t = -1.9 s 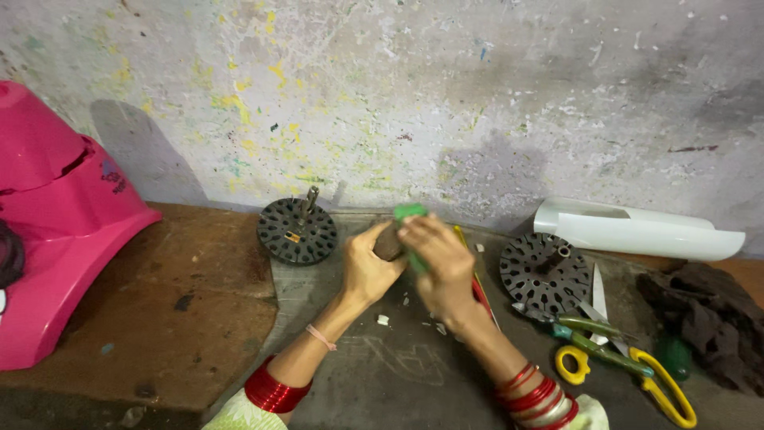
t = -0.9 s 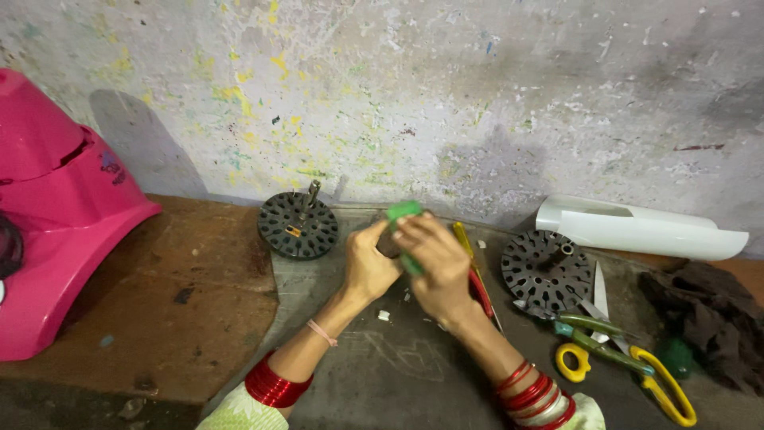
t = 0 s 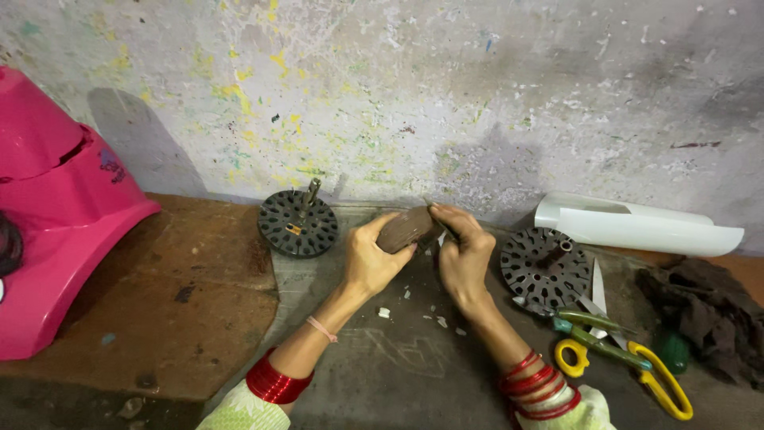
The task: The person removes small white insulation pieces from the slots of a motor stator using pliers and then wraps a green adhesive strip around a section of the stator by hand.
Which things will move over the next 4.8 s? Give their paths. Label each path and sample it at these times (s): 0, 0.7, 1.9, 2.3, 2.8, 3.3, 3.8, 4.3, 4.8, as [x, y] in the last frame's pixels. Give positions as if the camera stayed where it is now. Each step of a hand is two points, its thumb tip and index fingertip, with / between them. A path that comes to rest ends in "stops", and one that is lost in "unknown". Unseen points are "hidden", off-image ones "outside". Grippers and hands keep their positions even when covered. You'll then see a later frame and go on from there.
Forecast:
green strip: [443, 226] [422, 226] [400, 238] [431, 229] [443, 230] [442, 224] [445, 226] [414, 229] [410, 226]
right hand: [452, 232]/[435, 205] [437, 240]/[415, 219] [411, 266]/[394, 248] [432, 231]/[420, 218] [447, 236]/[435, 207] [447, 236]/[433, 203] [438, 224]/[440, 213] [401, 260]/[404, 219] [398, 246]/[401, 218]

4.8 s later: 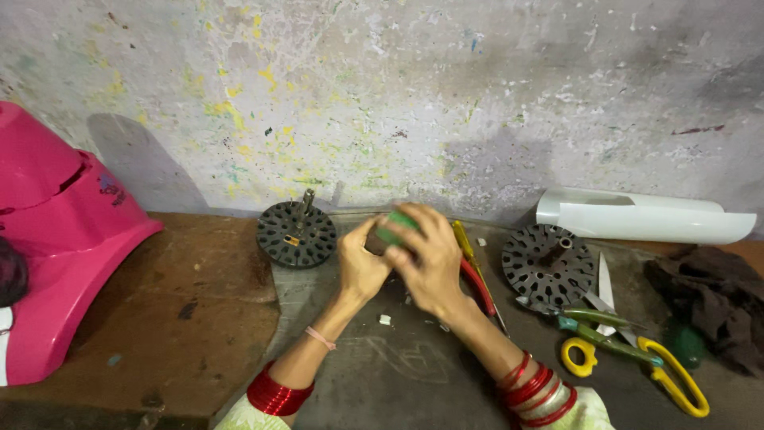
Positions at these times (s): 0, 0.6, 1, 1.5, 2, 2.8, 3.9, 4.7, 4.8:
green strip: [398, 228] [407, 215] [390, 231] [390, 224] [394, 228] [401, 211] [395, 220] [398, 217] [413, 212]
left hand: [399, 242]/[390, 220] [400, 244]/[390, 219] [395, 239]/[391, 221] [394, 240]/[386, 214] [391, 233]/[391, 200] [397, 239]/[373, 196] [397, 236]/[363, 187] stops
right hand: [387, 249]/[388, 221] [412, 223]/[408, 201] [369, 259]/[367, 243] [381, 253]/[375, 235] [395, 234]/[392, 219] [409, 217]/[410, 198] [400, 234]/[399, 212] [410, 224]/[410, 205] [425, 213]/[424, 200]

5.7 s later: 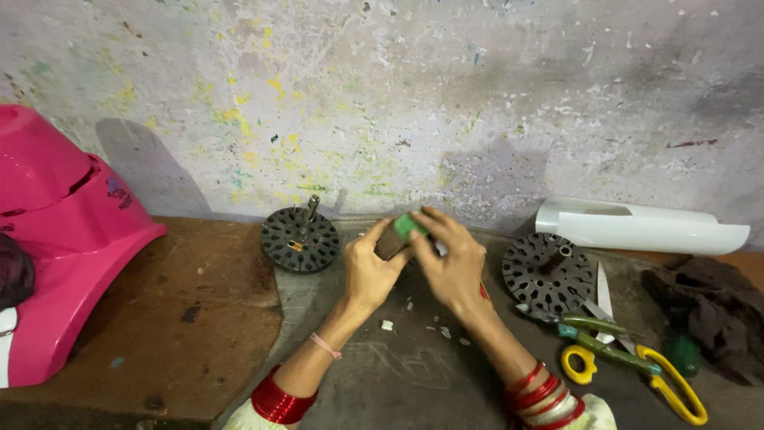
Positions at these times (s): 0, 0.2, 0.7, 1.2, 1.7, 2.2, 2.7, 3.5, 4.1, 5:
green strip: [407, 225] [415, 219] [415, 216] [414, 214] [417, 212] [417, 216] stops
left hand: [410, 246]/[395, 222] [410, 248]/[394, 221] [408, 247]/[378, 201] stops
right hand: [414, 234]/[417, 211] [423, 227]/[424, 210] [425, 221]/[427, 207] [423, 219]/[427, 207] [426, 218]/[429, 209] [417, 226]/[421, 207] [415, 230]/[423, 210] stops

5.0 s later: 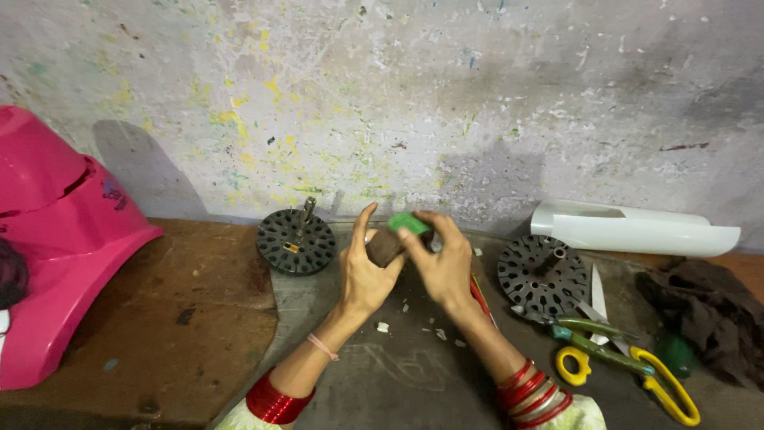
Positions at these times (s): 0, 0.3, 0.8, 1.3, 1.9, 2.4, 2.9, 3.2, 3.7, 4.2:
green strip: [408, 225] [409, 230] [415, 218] [420, 218] [412, 218] [396, 232] [387, 240] [411, 218] [390, 234] [393, 240]
right hand: [405, 233]/[419, 214] [402, 244]/[419, 220] [422, 221]/[430, 216] [426, 219]/[426, 226] [422, 222]/[424, 217] [394, 249]/[399, 222] [380, 260]/[385, 232] [421, 223]/[420, 218] [385, 253]/[388, 226] [389, 262]/[390, 238]

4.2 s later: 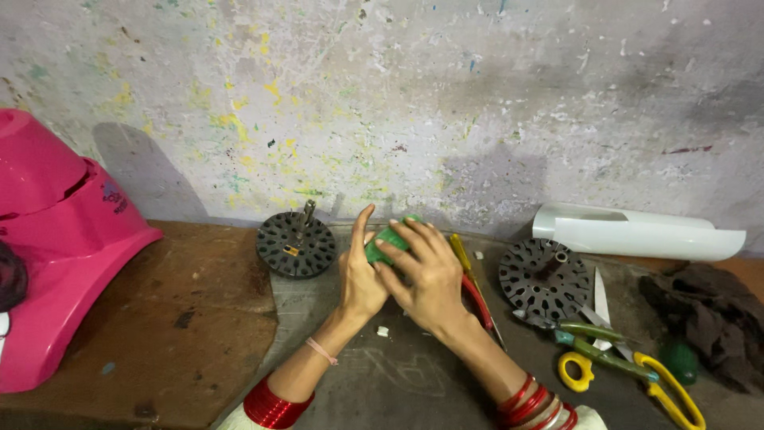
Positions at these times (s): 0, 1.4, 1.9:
green strip: [388, 242] [389, 238] [400, 228]
right hand: [384, 265]/[384, 240] [380, 266]/[379, 246] [402, 243]/[407, 220]

